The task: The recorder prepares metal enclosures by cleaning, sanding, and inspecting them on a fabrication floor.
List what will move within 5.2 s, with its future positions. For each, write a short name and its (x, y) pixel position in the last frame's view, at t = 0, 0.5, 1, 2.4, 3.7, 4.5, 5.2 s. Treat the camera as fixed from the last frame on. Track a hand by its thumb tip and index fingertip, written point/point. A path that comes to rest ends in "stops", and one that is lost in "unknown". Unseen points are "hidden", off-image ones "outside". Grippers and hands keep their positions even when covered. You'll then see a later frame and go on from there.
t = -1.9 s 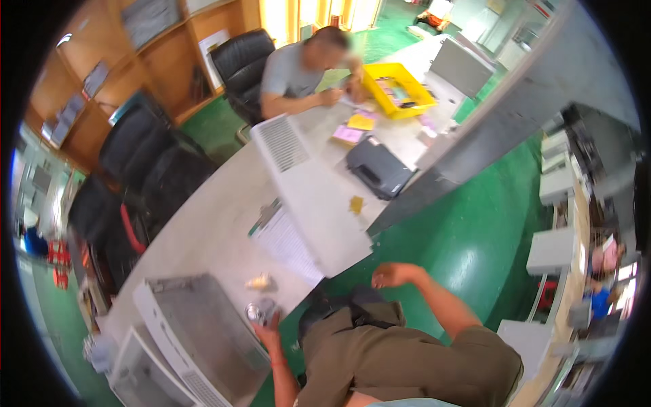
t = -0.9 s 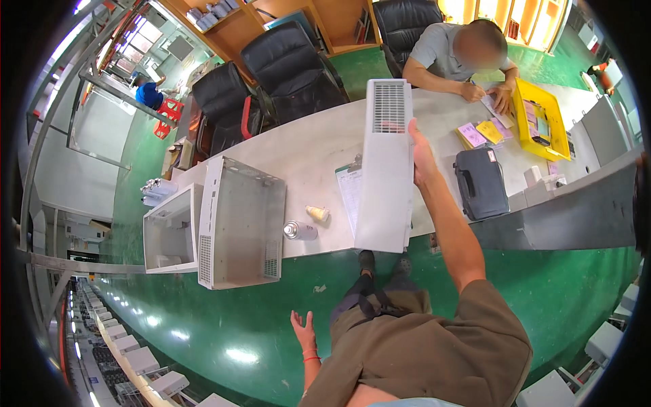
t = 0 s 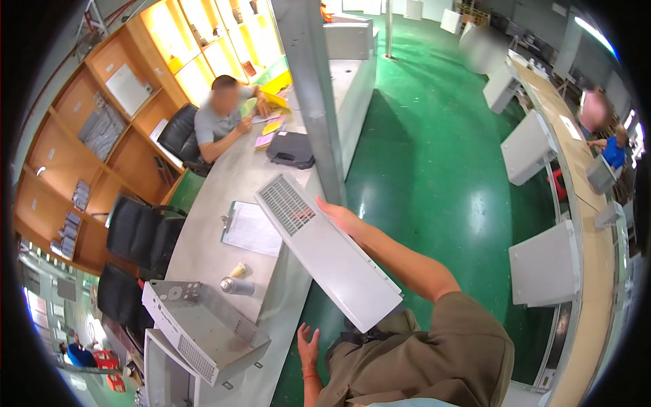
gray metal enclosure with vent and plain side: (328, 249) (438, 237) (495, 221) (581, 238) (603, 247) stops
left hand: (318, 331)/(304, 324) (361, 307)/(350, 298) (403, 260)/(393, 252) (559, 214)/(556, 217) (583, 216)/(579, 218) (581, 214)/(576, 214) (546, 179)/(536, 178)
right hand: (317, 197)/(295, 217) (475, 204)/(450, 206) (531, 207)/(518, 197) (601, 241)/(598, 232) (618, 249)/(615, 243) (622, 262)/(621, 263) (585, 157)/(582, 157)

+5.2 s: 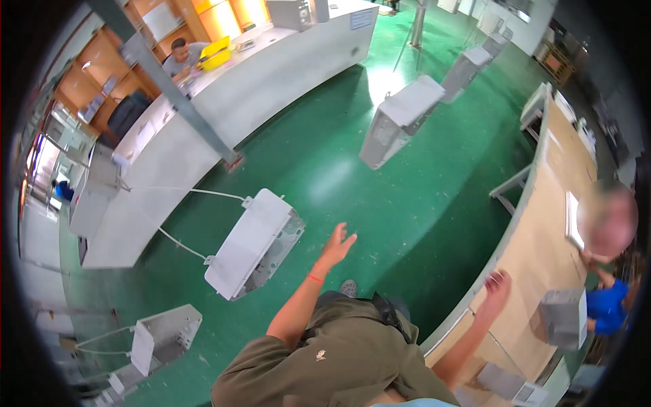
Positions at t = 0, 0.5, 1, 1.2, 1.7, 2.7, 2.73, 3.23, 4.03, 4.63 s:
left hand: (355, 236)/(344, 222) (308, 210)/(285, 211) (278, 233)/(265, 243) (271, 220)/(266, 225) (251, 139)/(250, 143) (261, 63)/(262, 68) (260, 63)/(261, 67) (268, 85)/(271, 90) (261, 21)/(263, 23) (263, 6)/(265, 6)
right hand: (507, 278)/(500, 271) (333, 175)/(331, 182) (330, 171)/(333, 173) (322, 161)/(325, 164) (316, 128)/(318, 132) (322, 81)/(323, 85) (322, 78)/(323, 82) (322, 50)/(322, 53) (319, 26)/(319, 28) (303, 33)/(304, 36)

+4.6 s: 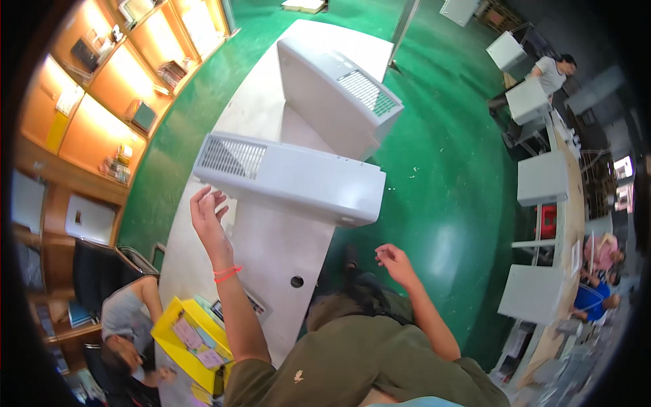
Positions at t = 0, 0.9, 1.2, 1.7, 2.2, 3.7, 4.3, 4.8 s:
gray metal enclosure with vent and port cutouts: (336, 97) (336, 97) (336, 97) (336, 97) (328, 92) (335, 92) (331, 89) (316, 102)
left hand: (208, 198)/(209, 189) (219, 206)/(214, 201) (238, 223)/(231, 219) (252, 270)/(248, 267) (284, 266)/(283, 264) (275, 275)/(278, 272) (281, 282)/(283, 281) (358, 290)/(359, 289)
right hand: (379, 254)/(376, 252) (367, 235)/(364, 234) (377, 196)/(375, 196) (399, 110)/(389, 116) (381, 82)/(368, 86) (342, 55)/(340, 68) (342, 72)/(336, 82) (335, 92)/(322, 96)

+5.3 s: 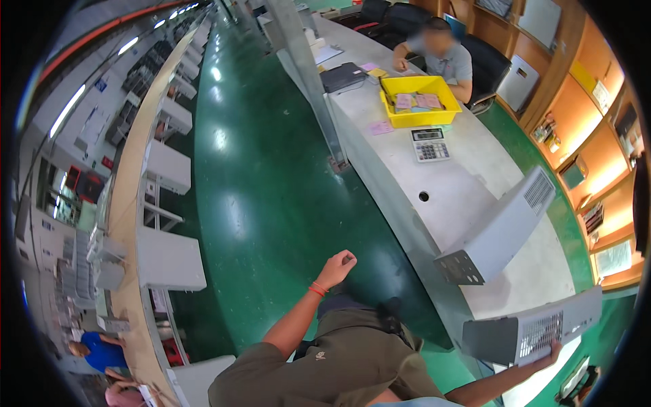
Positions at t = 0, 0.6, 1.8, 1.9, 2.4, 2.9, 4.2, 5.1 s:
gray metal enclosure with vent and port cutouts: (534, 328) (582, 301) (230, 109) (227, 103) (233, 91) (233, 89) (282, 53) (315, 45)
left hand: (353, 260)/(351, 260) (333, 234)/(338, 237) (218, 137)/(236, 132) (213, 128)/(229, 124) (212, 108)/(230, 105) (236, 90)/(251, 94) (286, 59)/(293, 63) (297, 55)/(305, 53)
right hand: (555, 340)/(555, 327) (530, 342)/(546, 306) (230, 108)/(232, 111) (225, 102)/(228, 105) (207, 75)/(210, 78) (218, 60)/(219, 68) (258, 21)/(262, 17) (295, 16)/(304, 20)

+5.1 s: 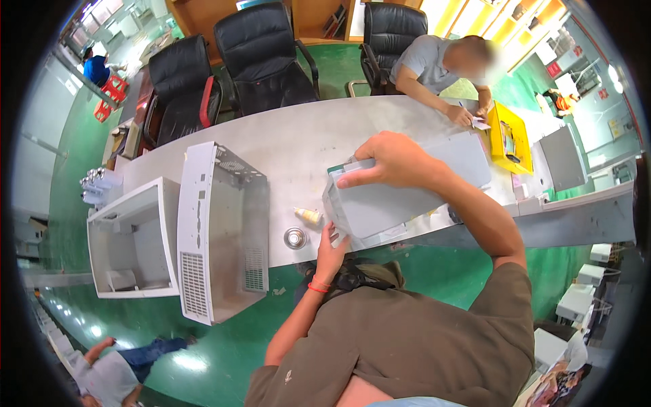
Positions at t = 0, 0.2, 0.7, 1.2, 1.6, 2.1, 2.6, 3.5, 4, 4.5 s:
gray metal enclosure with vent and port cutouts: (407, 188) (401, 166) (401, 161) (403, 161) (403, 162) (404, 161) (404, 161) (401, 161) (399, 165) (386, 168)
left hand: (348, 237)/(330, 219) (333, 223)/(314, 197) (344, 179)/(341, 143) (344, 178)/(340, 142) (343, 179)/(340, 143) (344, 179)/(339, 142) (342, 178)/(337, 143) (341, 179)/(338, 143) (333, 178)/(330, 144) (334, 166)/(329, 139)
right hand: (344, 185)/(376, 166) (342, 162)/(356, 144) (404, 200)/(398, 185) (402, 200)/(404, 189) (405, 200)/(406, 189) (409, 201)/(410, 196) (403, 196)/(407, 192) (436, 208)/(441, 206) (426, 232)/(428, 232) (407, 226)/(414, 230)

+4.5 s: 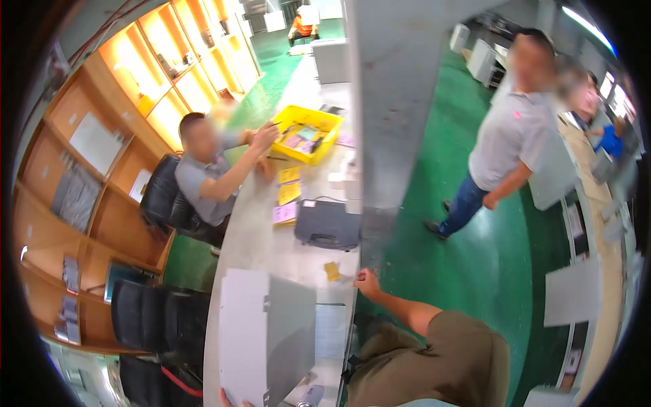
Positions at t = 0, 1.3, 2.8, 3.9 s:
left hand: (243, 388)/(225, 375) (245, 400)/(222, 392) outside (205, 316)/(206, 312)
right hand: (351, 282)/(357, 275) (304, 341)/(289, 320) (318, 366)/(306, 355) (331, 286)/(327, 280)

